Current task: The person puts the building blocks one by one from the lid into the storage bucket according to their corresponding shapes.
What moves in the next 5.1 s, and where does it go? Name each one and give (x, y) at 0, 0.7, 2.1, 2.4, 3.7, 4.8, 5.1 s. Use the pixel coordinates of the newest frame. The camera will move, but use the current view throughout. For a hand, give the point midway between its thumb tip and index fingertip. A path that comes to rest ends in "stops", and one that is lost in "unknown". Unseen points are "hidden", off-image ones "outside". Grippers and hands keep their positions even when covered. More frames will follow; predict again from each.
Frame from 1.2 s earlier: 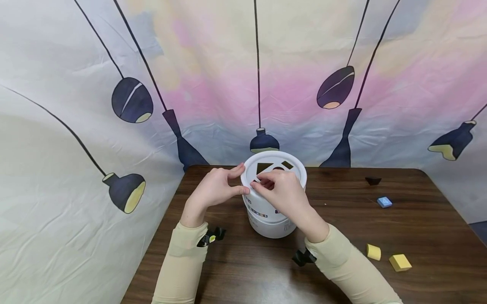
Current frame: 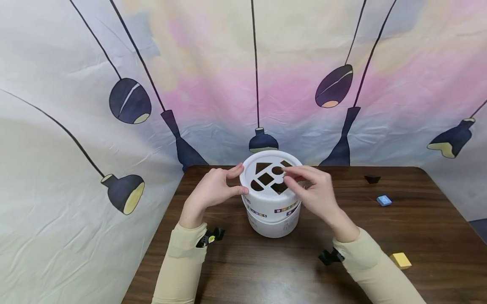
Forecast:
yellow cube block: (402, 261) (402, 261) hidden (399, 260) (394, 237) (351, 199) (336, 187)
right hand: (279, 176) (358, 206) unknown

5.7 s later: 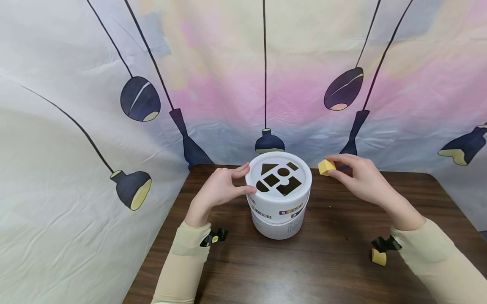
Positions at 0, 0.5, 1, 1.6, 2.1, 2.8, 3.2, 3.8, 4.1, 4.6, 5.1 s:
yellow cube block: (326, 167) (317, 156) (292, 166) (276, 173) (272, 176) (271, 179) hidden hidden hidden hidden hidden
right hand: (321, 166) (312, 157) (287, 166) (269, 173) (266, 176) (265, 177) (266, 176) (268, 175) (283, 168) (330, 171) (367, 187)

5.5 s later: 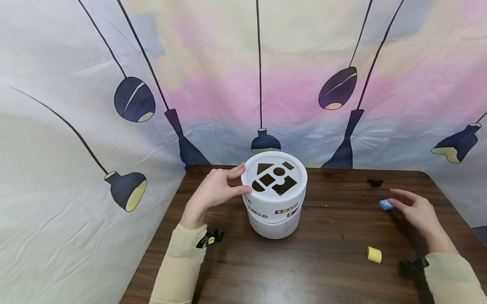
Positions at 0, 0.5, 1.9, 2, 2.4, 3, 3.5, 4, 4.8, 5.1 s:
blue rectangular block: (387, 204) (386, 203) (388, 204) (389, 204) (391, 203) (388, 193) (376, 183) (347, 172) (305, 160) hidden
right hand: (385, 195) (385, 201) (384, 203) (385, 204) (389, 202) (386, 191) (373, 181) (344, 168) (300, 157) unknown

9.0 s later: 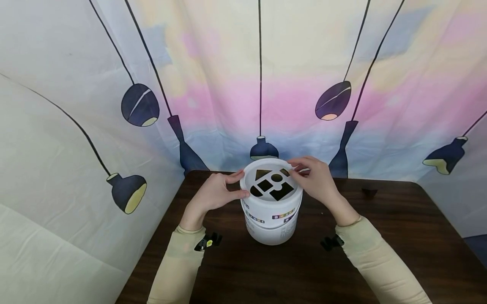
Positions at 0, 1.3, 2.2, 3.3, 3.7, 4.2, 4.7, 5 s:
yellow half-round block: hidden (369, 262) (367, 260) (366, 252) (355, 234) (346, 202) (314, 182) (289, 180)
right hand: (283, 168) (343, 214) (363, 259) (359, 255) (348, 236) (339, 202) (307, 182) (284, 181)

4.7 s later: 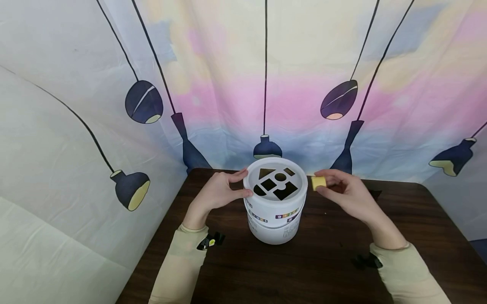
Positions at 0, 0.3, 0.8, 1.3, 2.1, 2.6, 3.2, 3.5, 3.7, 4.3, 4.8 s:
yellow half-round block: (319, 182) (294, 180) (266, 186) (260, 188) hidden hidden hidden hidden hidden hidden hidden
dark triangular block: (374, 193) (374, 193) (374, 193) (374, 193) (374, 193) (374, 193) (376, 193) (377, 193) (370, 183) (338, 162) (275, 162)
right hand: (311, 182) (288, 181) (258, 184) (252, 188) (305, 167) (368, 186) (371, 195) (374, 191) (367, 183) (332, 162) (272, 159)

